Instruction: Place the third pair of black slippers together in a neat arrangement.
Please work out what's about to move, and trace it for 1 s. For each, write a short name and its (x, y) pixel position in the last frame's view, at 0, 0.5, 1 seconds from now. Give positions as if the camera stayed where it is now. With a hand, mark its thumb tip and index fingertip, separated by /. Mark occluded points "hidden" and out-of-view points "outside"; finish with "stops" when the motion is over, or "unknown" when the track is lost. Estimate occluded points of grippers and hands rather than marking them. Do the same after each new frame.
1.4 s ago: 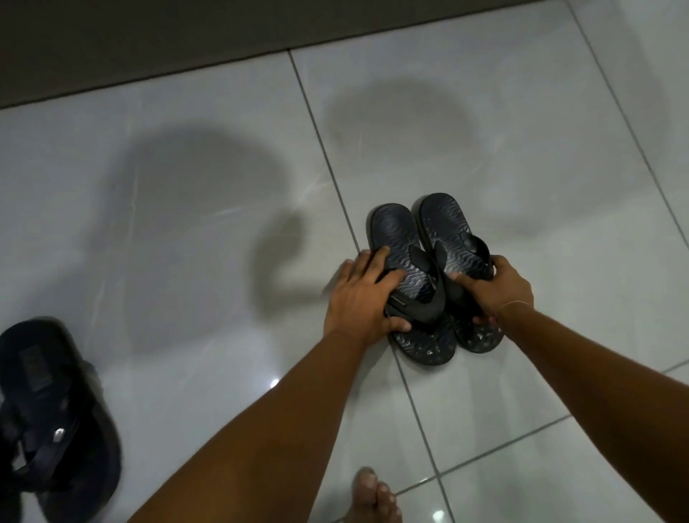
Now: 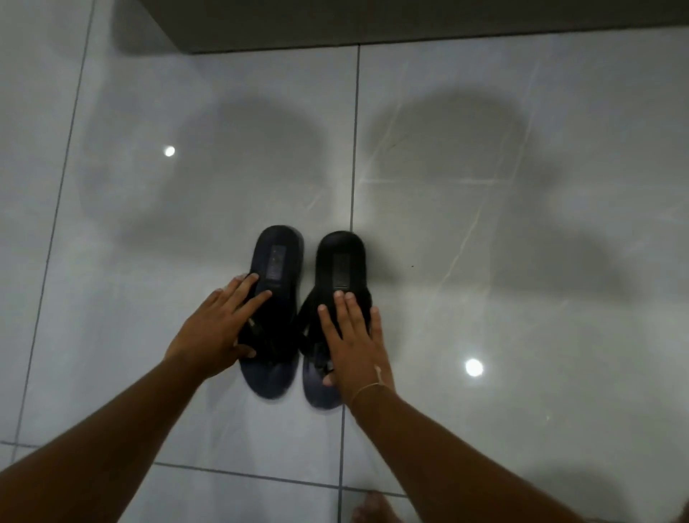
black slipper with rectangular insole label: (272, 313) (255, 323) (267, 319)
black slipper with rectangular insole label: (336, 319) (316, 319) (330, 307)
left hand: (253, 357)/(266, 289) (234, 370)/(247, 300) (383, 382)/(383, 301)
right hand: (324, 376)/(325, 301) (307, 371)/(307, 299) (491, 471)/(494, 373)

